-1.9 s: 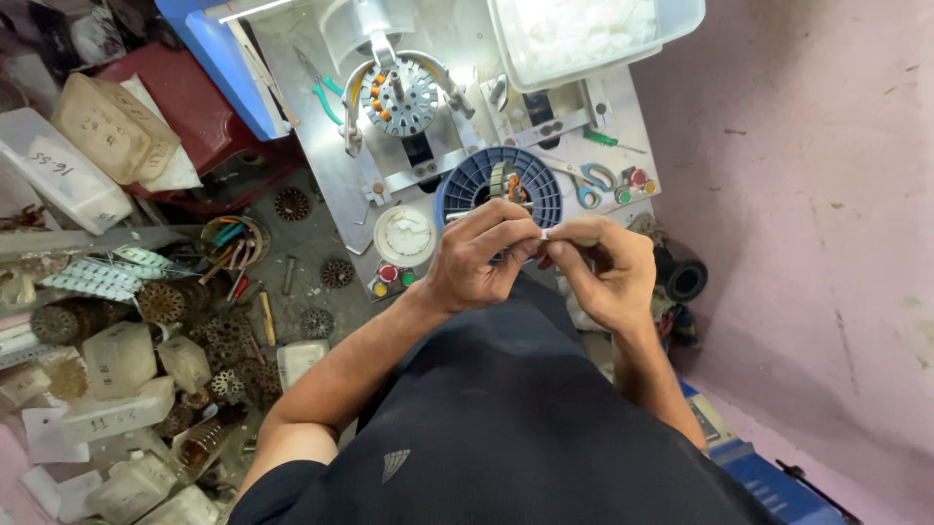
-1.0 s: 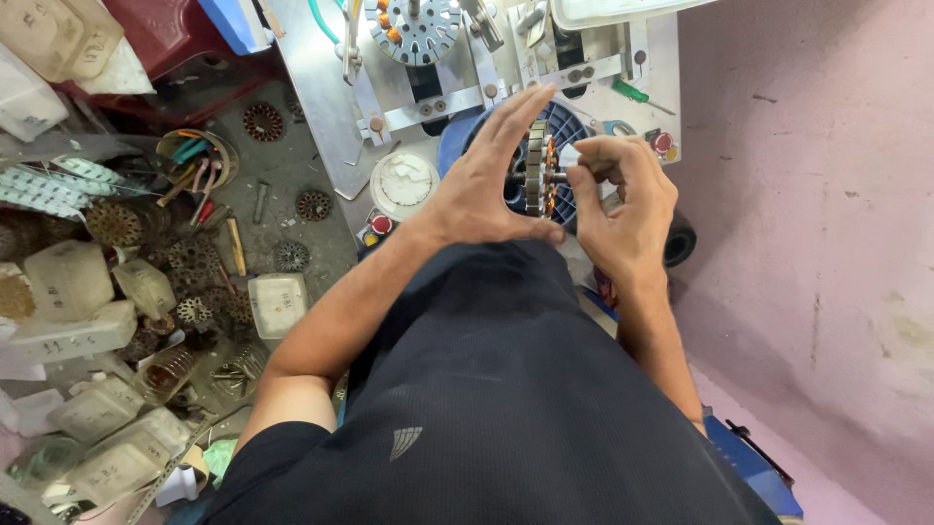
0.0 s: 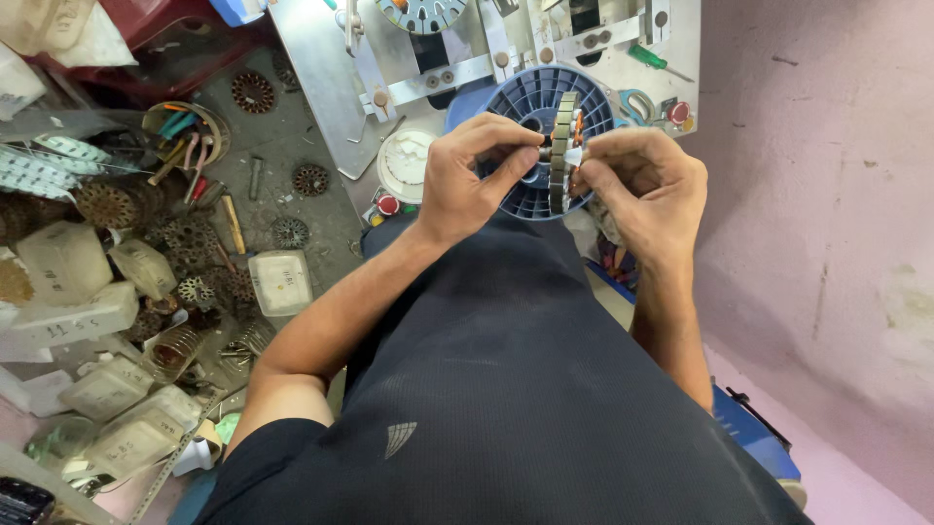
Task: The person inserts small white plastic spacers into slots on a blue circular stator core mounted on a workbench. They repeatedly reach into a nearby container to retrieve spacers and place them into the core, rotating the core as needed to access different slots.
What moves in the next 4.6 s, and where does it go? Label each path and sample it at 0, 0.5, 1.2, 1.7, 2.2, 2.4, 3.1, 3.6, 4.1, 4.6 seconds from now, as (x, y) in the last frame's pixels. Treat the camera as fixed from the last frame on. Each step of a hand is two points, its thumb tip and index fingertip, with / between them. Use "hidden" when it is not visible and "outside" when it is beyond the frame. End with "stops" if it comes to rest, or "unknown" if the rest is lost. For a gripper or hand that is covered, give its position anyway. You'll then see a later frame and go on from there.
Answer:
copper-wound metal stator with shaft: (563, 152) (559, 151) (555, 160) (561, 156) (624, 178) (624, 178) (624, 178) (624, 178) (592, 156) (588, 145)
small white plastic spacer: hidden hidden hidden hidden (618, 85) (615, 137) (612, 161) (615, 142) (579, 135) (579, 143)
left hand: (533, 155)/(536, 138) (530, 162)/(533, 148) (525, 160)/(521, 150) (515, 152)/(511, 144) (582, 122)/(586, 78) (611, 133)/(609, 116) (597, 176)/(592, 165) (602, 195)/(614, 128) (587, 190)/(597, 76) (558, 162)/(557, 113)
right hand: (581, 161)/(592, 139) (564, 156)/(569, 142) outside outside (625, 107)/(647, 97) (609, 146)/(627, 119) (609, 164)/(618, 163) (624, 151)/(633, 125) (587, 142)/(588, 126) (578, 161)/(595, 118)

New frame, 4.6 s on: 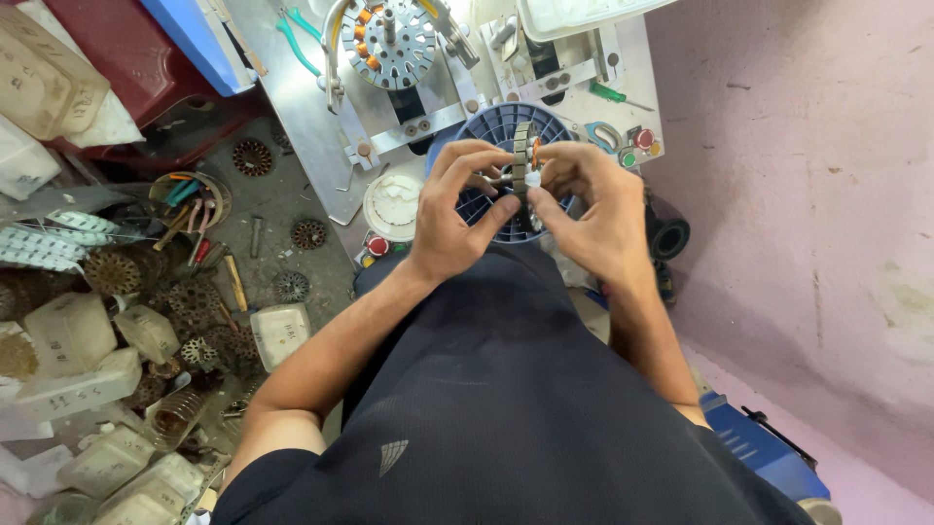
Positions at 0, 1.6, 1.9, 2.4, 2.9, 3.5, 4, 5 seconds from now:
copper-wound metal stator with shaft: (524, 178) (507, 189) (513, 194) (538, 194) (538, 194) (538, 194) (530, 185) (520, 174)
small white plastic spacer: hidden hidden hidden hidden (544, 193) (540, 211) (549, 156) (531, 176)
left hand: (518, 197)/(511, 155) (499, 195)/(498, 182) (494, 185)/(485, 171) (532, 191)/(544, 171) (532, 189)/(544, 167) (529, 217)/(527, 211) (552, 249)/(536, 117) (501, 184)/(502, 171)
right hand: (534, 195)/(543, 157) outside outside (554, 180)/(545, 156) (554, 198)/(558, 197) (543, 215)/(550, 202) (554, 164)/(561, 143) (540, 180)/(541, 168)

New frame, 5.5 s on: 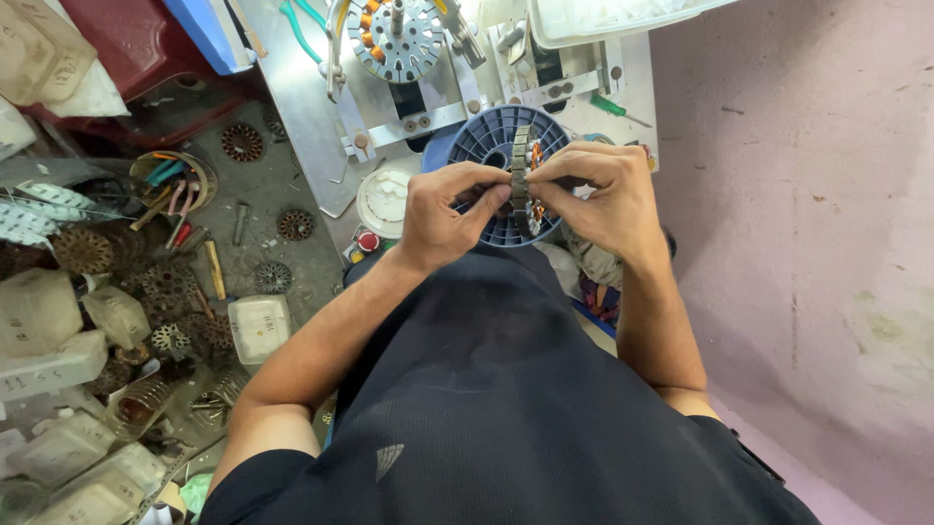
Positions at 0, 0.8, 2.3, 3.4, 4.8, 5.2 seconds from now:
small white plastic spacer: hidden hidden (543, 190) (514, 193) (536, 187) (541, 186)
left hand: (507, 190)/(509, 174) (499, 195)/(496, 187) (536, 202)/(538, 182) (502, 202)/(498, 196) (555, 251)/(536, 136) (539, 242)/(537, 146)
right hand: (530, 182)/(531, 170) outside (557, 187)/(560, 177) (522, 197)/(527, 187) (548, 187)/(540, 176) (546, 190)/(549, 177)

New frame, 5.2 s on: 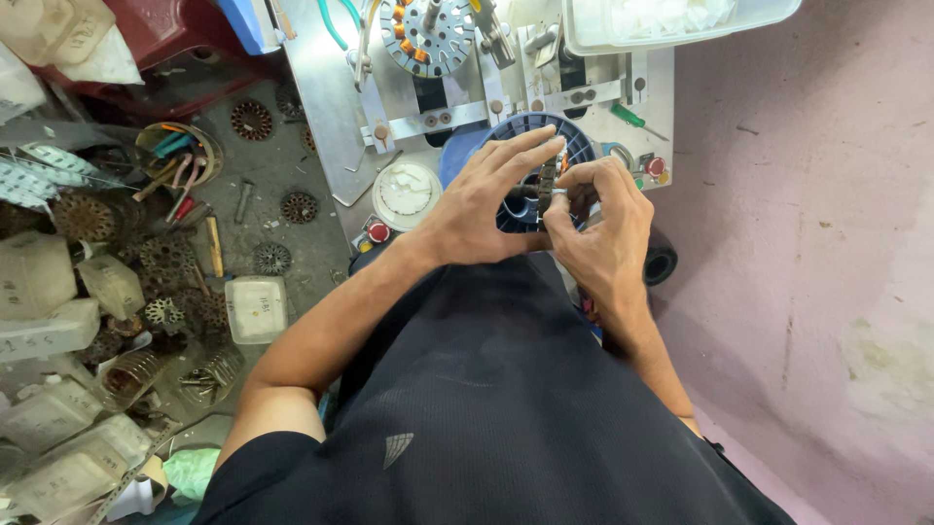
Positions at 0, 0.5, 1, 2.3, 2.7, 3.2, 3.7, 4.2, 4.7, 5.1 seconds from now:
small white plastic spacer: hidden hidden hidden hidden hidden hidden (579, 212) (568, 228) (566, 169) (562, 178)
left hand: (551, 246)/(559, 151) (525, 195)/(529, 181) (523, 195)/(527, 183) (520, 191)/(520, 190) (528, 191)/(530, 193) (543, 178)/(547, 157) (575, 210)/(574, 195) (559, 231)/(560, 222) (571, 254)/(570, 126) (566, 247)/(563, 140)
right hand: (563, 196)/(568, 183) (558, 195)/(560, 180) (551, 190)/(555, 178) outside outside (656, 79)/(667, 70) (589, 213)/(589, 210) (571, 230)/(579, 217) (571, 179)/(578, 162) (569, 185)/(568, 172)

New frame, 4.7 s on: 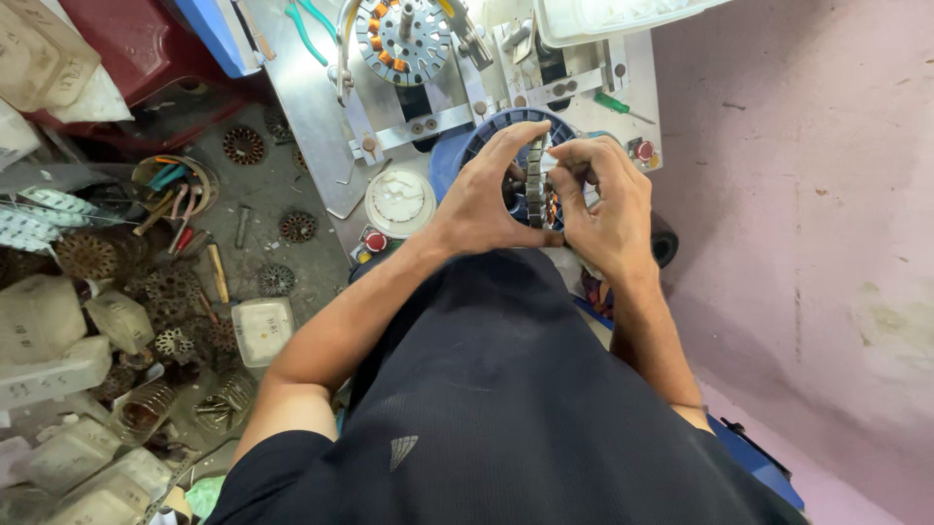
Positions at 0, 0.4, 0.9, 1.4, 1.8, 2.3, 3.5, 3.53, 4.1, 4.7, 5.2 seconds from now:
copper-wound metal stator with shaft: (540, 184) (540, 176) (542, 180) (533, 179) (539, 247) (526, 185) (531, 147) (531, 147) (531, 147) (538, 164) (533, 164)
small white plastic spacer: hidden hidden hidden hidden hidden hidden (546, 198) (549, 196) (555, 194) (552, 137) (540, 170)
left hand: (563, 246)/(550, 120) (557, 239)/(543, 134) (517, 190)/(518, 175) (518, 202)/(514, 197) (508, 226)/(501, 212) (503, 182)/(498, 173) (536, 207)/(546, 186) (539, 207)/(548, 185) (547, 200)/(546, 191) (561, 235)/(545, 103) (550, 225)/(532, 112)
right hand: (555, 171)/(560, 154) (554, 178)/(551, 164) (555, 185)/(559, 176) (622, 77)/(619, 72) (564, 62)/(566, 36) outside (559, 195)/(562, 189) (561, 191)/(565, 186) (554, 202)/(566, 196) (557, 149)/(564, 126) (545, 171)/(543, 156)

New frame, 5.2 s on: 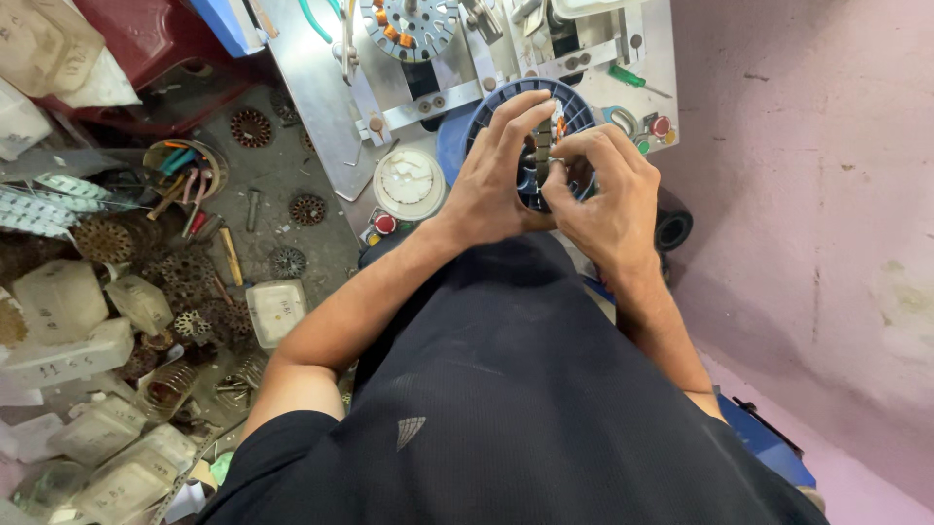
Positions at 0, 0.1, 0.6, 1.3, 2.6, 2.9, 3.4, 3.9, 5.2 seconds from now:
copper-wound metal stator with shaft: (546, 155) (546, 151) (541, 161) (546, 164) (564, 140) (564, 140) (564, 140) (543, 164) (536, 166)
small white plastic spacer: hidden hidden hidden hidden (575, 176) (572, 191) (564, 154) (551, 146) (551, 157)
left hand: (563, 214)/(545, 102) (556, 216)/(541, 112) (520, 172)/(523, 157) (520, 177)/(514, 165) (566, 182)/(571, 165) (565, 202)/(571, 186) (556, 184)/(562, 153) (565, 222)/(554, 97) (558, 229)/(541, 112)
right hand: (559, 161)/(557, 147) (556, 165)/(558, 146) (548, 166)/(551, 152) outside (582, 182)/(586, 170) (572, 196)/(583, 186) (569, 164)/(575, 141) (563, 148)/(559, 137) (554, 167)/(555, 157)

